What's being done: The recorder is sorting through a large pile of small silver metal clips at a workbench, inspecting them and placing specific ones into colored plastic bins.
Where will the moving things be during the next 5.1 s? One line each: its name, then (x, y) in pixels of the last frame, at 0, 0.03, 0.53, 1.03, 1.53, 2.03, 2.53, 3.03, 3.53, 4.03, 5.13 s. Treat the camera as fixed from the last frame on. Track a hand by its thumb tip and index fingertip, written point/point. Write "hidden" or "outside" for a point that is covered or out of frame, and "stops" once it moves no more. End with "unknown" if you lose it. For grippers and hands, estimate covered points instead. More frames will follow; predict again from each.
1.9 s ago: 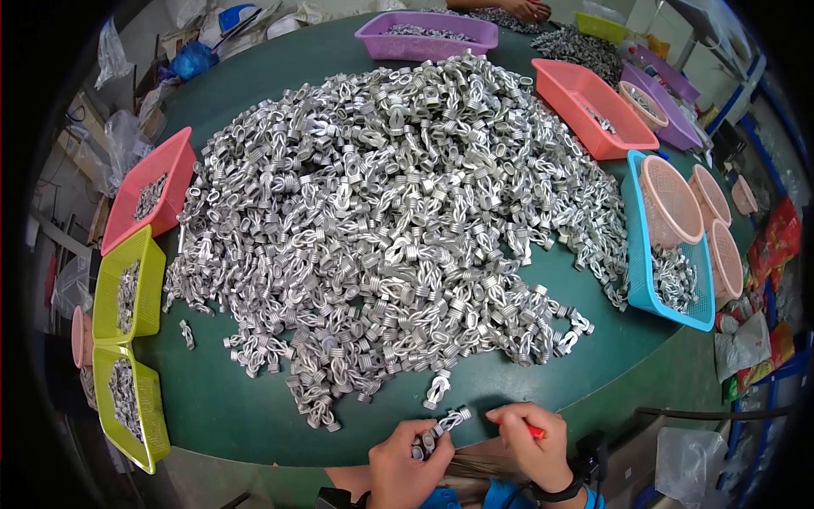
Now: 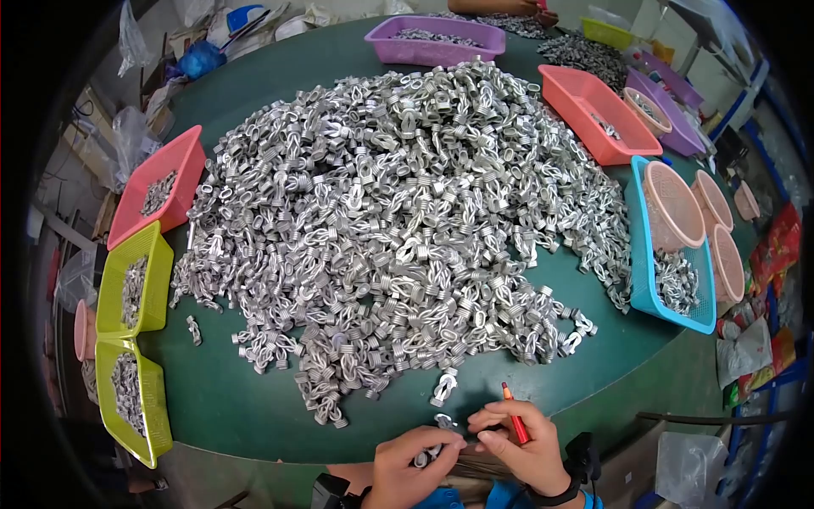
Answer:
red pencil: (515, 415) (515, 414) (531, 419) (730, 347) (550, 342) (514, 403) (523, 352) (510, 378) (562, 404) (521, 420) hidden
silver metal clip: (449, 425) (450, 425) (475, 441) (708, 309) hidden hidden hidden hidden hidden hidden hidden
handful of silver metal clips: (426, 456) (427, 456) (428, 460) (422, 452) (429, 451) (452, 425) (439, 427) (428, 429) (406, 441) (424, 457) (410, 444)
silver metal clip: hidden hidden hidden hidden hidden hidden (487, 424) (452, 431) (452, 431) (473, 436) (455, 433)
left hand: (457, 441)/(449, 435) (460, 444)/(453, 438) (460, 456)/(454, 442) (453, 449)/(452, 435) (461, 444)/(461, 437) (483, 415)/(461, 393) (478, 430)/(468, 415) (447, 429)/(433, 416) (437, 433)/(426, 431) (455, 450)/(459, 430) (428, 438)/(435, 426)
right hand: (488, 434)/(492, 404) (484, 439)/(489, 406) (486, 448)/(502, 424) (714, 326)/(732, 315) (536, 345)/(532, 326) (504, 405)/(496, 389) (508, 350)/(503, 337) (491, 372)/(482, 358) (531, 405)/(534, 397) (492, 437)/(493, 415) unknown

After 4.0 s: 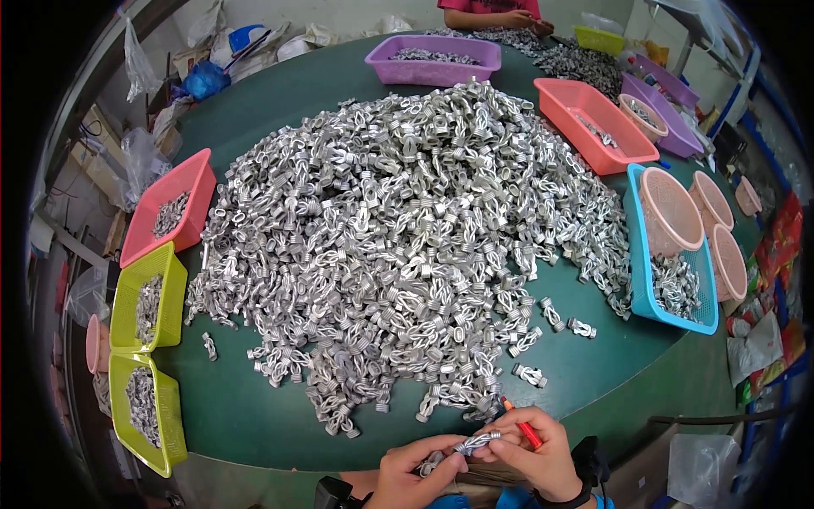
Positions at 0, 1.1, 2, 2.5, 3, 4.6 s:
red pencil: (524, 426) hidden (583, 397) (519, 419) (508, 426) (545, 404)
handful of silver metal clips: (431, 463) (419, 452) (410, 449) (423, 457) (433, 476) (346, 462)
silver metal clip: (478, 443) (462, 441) (452, 437) (472, 436) (475, 448) hidden
left hand: (461, 456)/(464, 437) (436, 446)/(443, 435) (427, 442)/(436, 434) (447, 450)/(456, 435) (470, 467)/(462, 447) (374, 450)/(365, 439)

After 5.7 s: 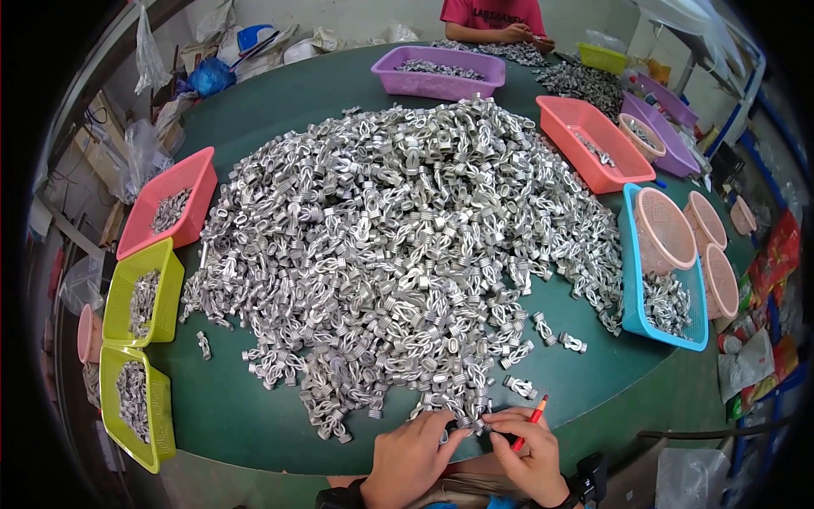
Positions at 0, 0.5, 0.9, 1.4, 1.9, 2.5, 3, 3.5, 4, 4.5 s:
red pencil: (530, 424) (530, 430) (527, 435) (535, 430) (528, 426) (549, 430) (556, 434) (554, 430) (526, 428) (539, 440)
handful of silver metal clips: hidden (396, 449) (411, 462) (424, 461) (420, 463) (424, 474) (430, 470) (426, 473) (436, 482) (425, 468)
silver metal clip: (468, 428) (457, 432) (463, 450) (472, 452) (472, 451) (482, 457) (482, 453) (480, 448) (477, 456) (472, 453)
left hand: (467, 435)/(450, 416) (426, 438)/(428, 427) (435, 452)/(449, 446) (448, 453)/(455, 461) (449, 454)/(456, 460) (466, 474)/(463, 449) (465, 466)/(462, 443) (465, 464)/(458, 440) (475, 468)/(471, 452) (457, 456)/(452, 438)
right hand: (496, 436)/(497, 426) (494, 441)/(494, 436) (480, 460)/(491, 439) (488, 470)/(501, 441) (491, 462)/(499, 437) (501, 464)/(517, 439) (501, 466)/(523, 445) (502, 460)/(519, 442) (485, 460)/(494, 436) (485, 476)/(502, 451)

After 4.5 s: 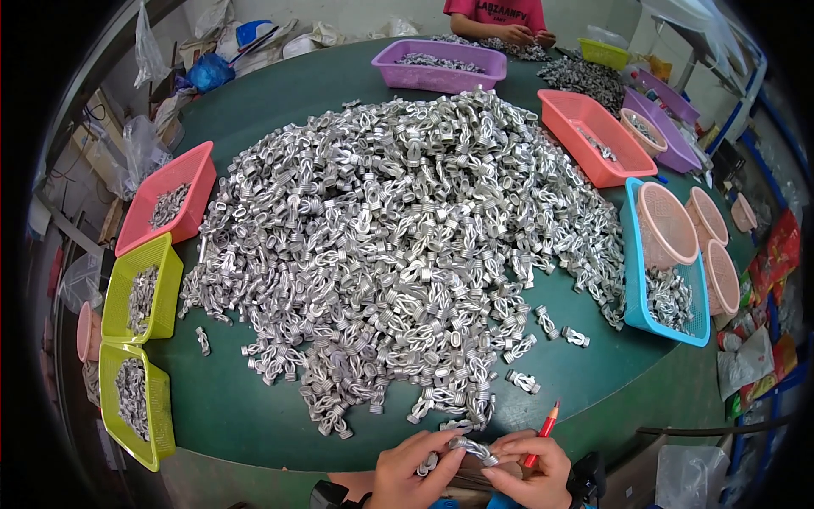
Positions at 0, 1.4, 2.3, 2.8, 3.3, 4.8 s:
red pencil: (542, 435) (562, 422) (552, 410) (549, 414) (539, 413) (530, 413)
handful of silver metal clips: (427, 464) (340, 468) hidden hidden hidden hidden
silver metal clip: (474, 449) (331, 440) hidden hidden hidden hidden
silver metal clip: (457, 425) (457, 425) (457, 425) (461, 421) (472, 440) (483, 453)
left hand: (459, 452)/(454, 434) (322, 448)/(337, 431) (415, 438)/(401, 434) (439, 425)/(440, 413) (465, 456)/(463, 424) (485, 467)/(484, 445)
right hand: (487, 472)/(504, 447) (530, 438)/(537, 429) (532, 417)/(529, 411) (505, 436)/(516, 414) (489, 449)/(505, 422) (497, 450)/(502, 424)

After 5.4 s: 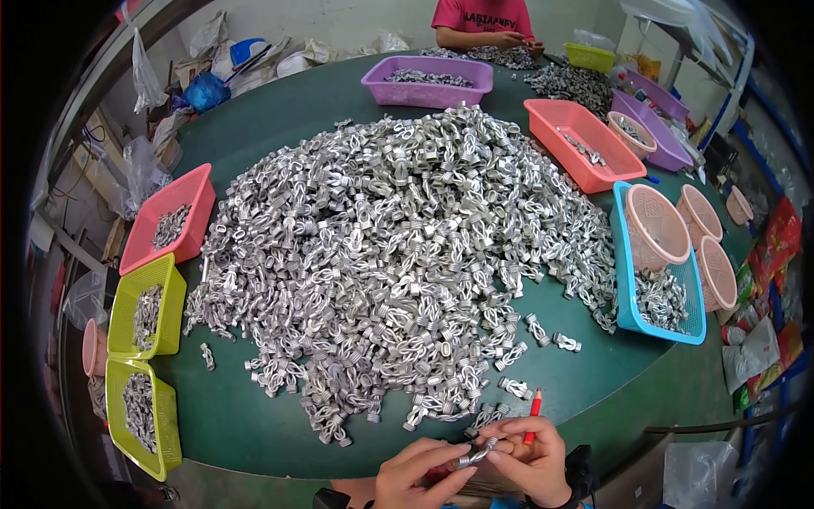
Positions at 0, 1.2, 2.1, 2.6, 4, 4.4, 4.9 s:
red pencil: (533, 417) (565, 419) (519, 414) (525, 421) (536, 417) (519, 418) (547, 435)
silver metal clip: (476, 453) (412, 450) (432, 472) (420, 463) (426, 456) (441, 468) (437, 460)
left hand: (472, 470)/(466, 450) (448, 446)/(437, 428) (469, 471)/(462, 450) (452, 460)/(454, 439) (458, 456)/(450, 437) (470, 460)/(464, 444) (461, 454)/(457, 436)
right hand: (491, 460)/(501, 430) (520, 446)/(532, 434) (496, 440)/(499, 428) (499, 452)/(498, 433) (496, 457)/(509, 428) (488, 450)/(495, 425) (489, 459)/(509, 438)

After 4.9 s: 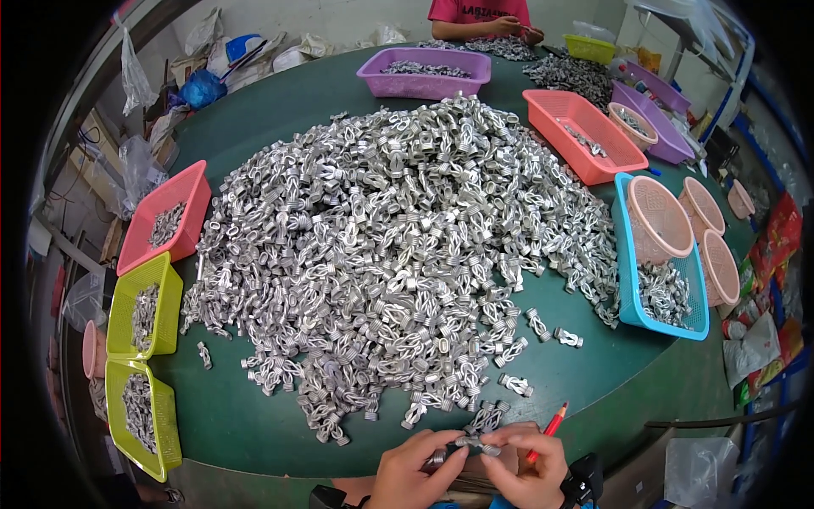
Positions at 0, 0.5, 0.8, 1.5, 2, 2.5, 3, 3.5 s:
red pencil: (547, 434) (567, 410) (545, 407) (538, 406) (535, 410) (510, 434) (472, 459) (488, 447)
silver metal clip: (435, 459) (411, 473) (438, 473) (438, 468) (439, 463) (419, 462) (427, 463) (415, 463)
silver metal clip: hidden (456, 439) (456, 439) (487, 450) (480, 446) (438, 449) stops
silver metal clip: (492, 416) (492, 416) (492, 419) (474, 423) stops
left hand: (459, 453)/(455, 435) (441, 483)/(441, 483) (466, 473)/(468, 454) (478, 465)/(476, 442) (467, 459)/(460, 437) (442, 459)/(435, 449) (444, 456)/(438, 447) (437, 456)/(433, 448)
right hand: (487, 458)/(507, 437) (529, 437)/(541, 419) (497, 434)/(506, 414) (503, 441)/(512, 420) (499, 450)/(507, 423) (493, 449)/(501, 430) (449, 457)/(465, 453) (468, 440)/(479, 442)

